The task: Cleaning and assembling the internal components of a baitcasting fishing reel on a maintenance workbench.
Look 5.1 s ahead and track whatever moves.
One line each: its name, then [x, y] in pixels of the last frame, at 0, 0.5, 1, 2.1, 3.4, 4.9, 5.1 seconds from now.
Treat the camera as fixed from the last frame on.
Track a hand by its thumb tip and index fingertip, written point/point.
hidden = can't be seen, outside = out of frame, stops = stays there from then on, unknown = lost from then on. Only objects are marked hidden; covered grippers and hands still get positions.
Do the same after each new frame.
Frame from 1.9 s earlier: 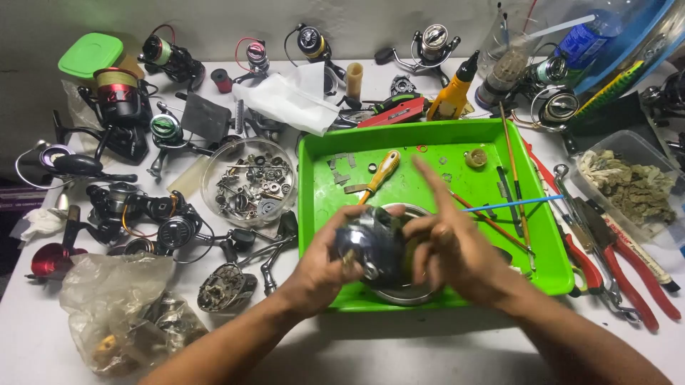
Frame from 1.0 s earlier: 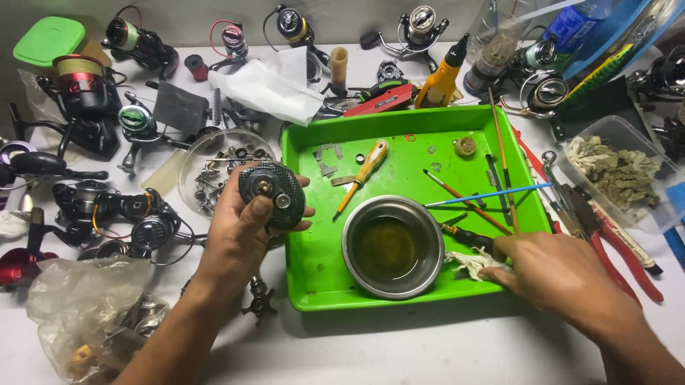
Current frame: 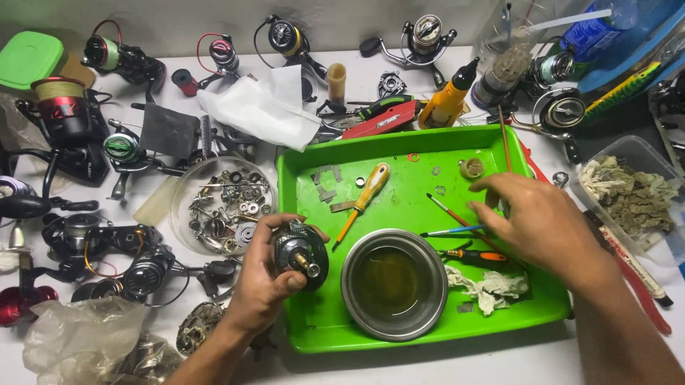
black baitcasting reel side plate: [300, 255] [291, 255] [289, 253] [297, 256] [325, 284] [349, 315] [348, 315]
steel bowl of solvent: [394, 284] [393, 284] [392, 289] [439, 202] [390, 232] stops
left hand: [301, 279]/[298, 220] [288, 267]/[294, 219] [281, 263]/[298, 218] [289, 275]/[294, 218] [324, 298]/[338, 242] [346, 338]/[358, 274] [350, 339]/[359, 273]
right hand: [474, 210]/[474, 189] [439, 255]/[455, 258] [428, 251]/[429, 263] [488, 178]/[483, 196] [429, 280]/[426, 280] [380, 343]/[374, 324] [370, 351]/[369, 333]

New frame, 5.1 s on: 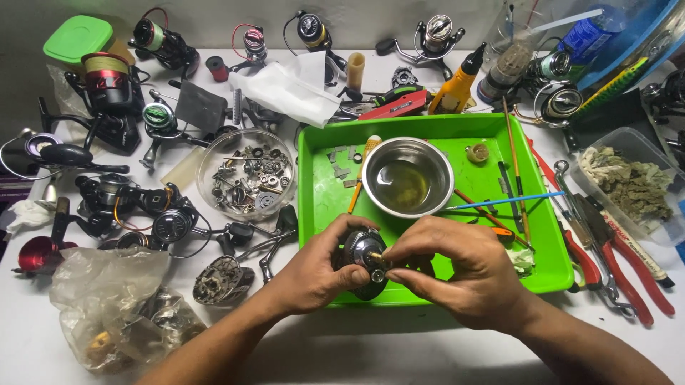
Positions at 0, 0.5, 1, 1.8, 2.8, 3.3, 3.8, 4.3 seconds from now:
black baitcasting reel side plate: [364, 262] [363, 261] [364, 259] [364, 257] [362, 250] [347, 233] stops
left hand: [367, 273]/[374, 232] [372, 274]/[374, 232] [380, 279]/[373, 232] [383, 277]/[370, 230] [368, 261]/[367, 223] [350, 239]/[350, 205] [339, 233]/[349, 206] [342, 237]/[356, 204]
right hand: [388, 276]/[388, 260] [383, 270]/[385, 251] [382, 272]/[382, 253] [395, 263]/[394, 252] [435, 237]/[451, 228] [487, 189]/[483, 180] [473, 198]/[475, 189] [474, 173]/[483, 171]

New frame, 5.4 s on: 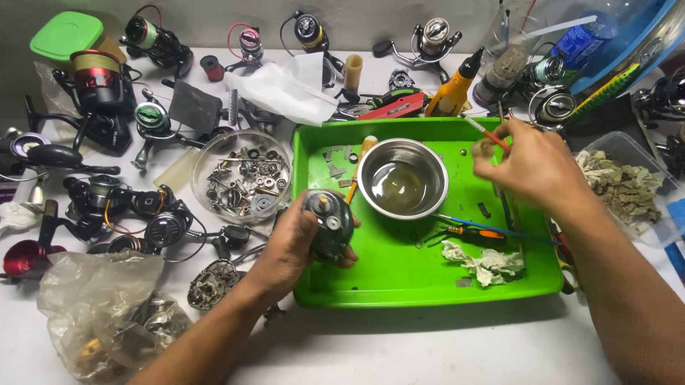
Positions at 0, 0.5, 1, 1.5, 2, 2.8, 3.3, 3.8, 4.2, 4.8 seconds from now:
black baitcasting reel side plate: [329, 224] [280, 201] [313, 211] [317, 217] [320, 218] [345, 238] [346, 243] [343, 236] stops
red-handled paintbrush: [491, 137] [381, 232] [449, 249] [436, 233] [436, 230] [496, 244] [480, 245] [453, 277] [437, 309] [430, 315]
left hand: [310, 218]/[339, 201] [253, 197]/[292, 178] [295, 208]/[318, 189] [300, 218]/[322, 188] [306, 221]/[324, 189] [351, 267]/[347, 205] [361, 281]/[354, 211] [363, 272]/[340, 206] [373, 271]/[337, 208] [373, 267]/[336, 208]
right hand: [473, 165]/[492, 147] [379, 263]/[382, 218] [429, 239]/[412, 241] [405, 238]/[392, 244] [407, 232]/[392, 241] [476, 243]/[444, 236] [462, 248]/[430, 248] [444, 281]/[415, 263] [430, 309]/[411, 280] [421, 317]/[405, 287]

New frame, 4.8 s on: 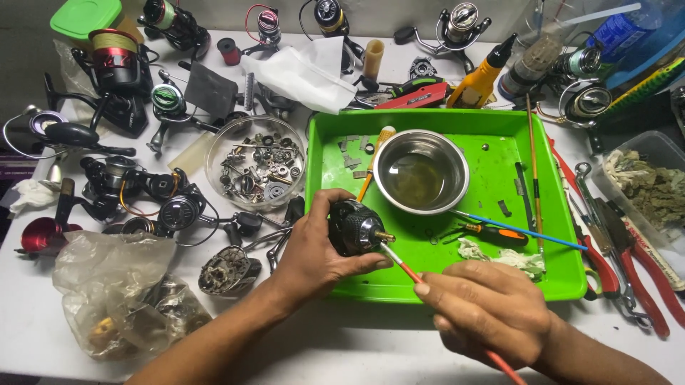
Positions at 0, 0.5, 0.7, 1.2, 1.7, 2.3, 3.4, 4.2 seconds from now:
black baitcasting reel side plate: [356, 228] [362, 236] [358, 232] [339, 212] [339, 212] [341, 215] stops
red-handled paintbrush: [460, 323] hidden hidden [431, 231] [431, 246] [425, 280] stops
left hand: [387, 263]/[351, 200] [386, 276]/[363, 204] [380, 267]/[358, 200] [348, 226]/[336, 184] [348, 226]/[337, 183] [348, 229]/[339, 184] [354, 232]/[340, 184] [354, 232]/[340, 185]
right hand: [438, 319]/[422, 287] [483, 252]/[450, 249] [520, 233]/[484, 236] [448, 274]/[417, 245] [454, 262]/[439, 248] [456, 241]/[454, 234] [469, 238]/[459, 224] [454, 237]/[450, 231]

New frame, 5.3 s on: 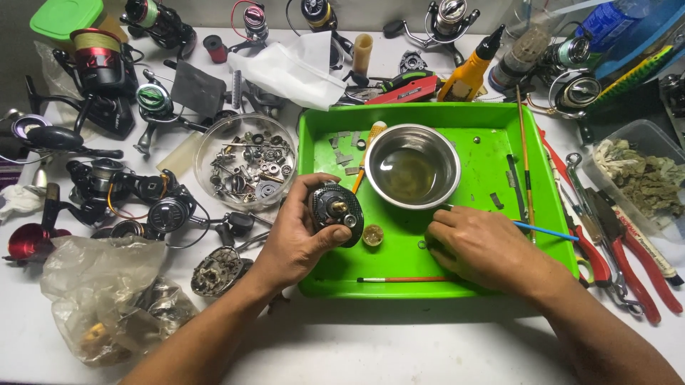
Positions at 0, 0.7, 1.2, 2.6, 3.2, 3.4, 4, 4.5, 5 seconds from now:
black baitcasting reel side plate: [337, 214] [334, 209] [334, 211] [312, 199] [332, 231] [332, 238] [338, 243] [340, 243] [360, 245]
left hand: [344, 228]/[330, 181] [345, 229]/[331, 180] [345, 228]/[331, 180] [353, 233]/[329, 165] [322, 259]/[358, 202] [320, 260]/[362, 208] [324, 268]/[356, 216] [336, 269]/[359, 217] [342, 272]/[366, 208]
right hand: [434, 248]/[435, 241] [430, 253]/[426, 238] [438, 252]/[425, 240] [419, 158]/[418, 156] [424, 163]/[416, 162] [417, 164]/[414, 160] [418, 170]/[421, 165] [418, 172]/[422, 171] [424, 164]/[426, 160]

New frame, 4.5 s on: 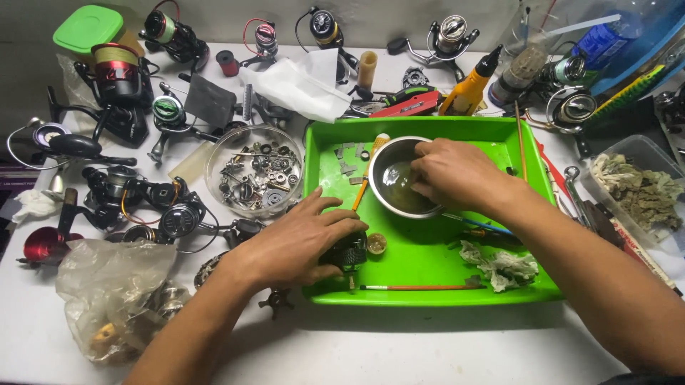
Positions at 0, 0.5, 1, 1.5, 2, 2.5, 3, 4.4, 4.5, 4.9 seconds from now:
black baitcasting reel side plate: [347, 251] [367, 252] stops
crumpled dirty tissue: [500, 266] [500, 266] [500, 266] [500, 266] [500, 266] [502, 263] [491, 200] [478, 214] [471, 211] [471, 212]
left hand: [340, 278]/[362, 228] [346, 281]/[369, 219] [426, 169]/[425, 159] [417, 171]/[421, 169] [415, 170]/[411, 165] [428, 183]/[426, 183] [467, 223]/[470, 223] [455, 215]/[457, 188] [450, 205]/[451, 186] [461, 224]/[458, 210]
right hand: [420, 185]/[423, 184] [425, 177]/[427, 174] [433, 163]/[434, 154] [431, 171]/[429, 165] [494, 260]/[495, 246] [517, 257]/[520, 248] [502, 190]/[498, 177] [484, 208]/[469, 200] [458, 228]/[460, 195] [459, 211]/[456, 213]

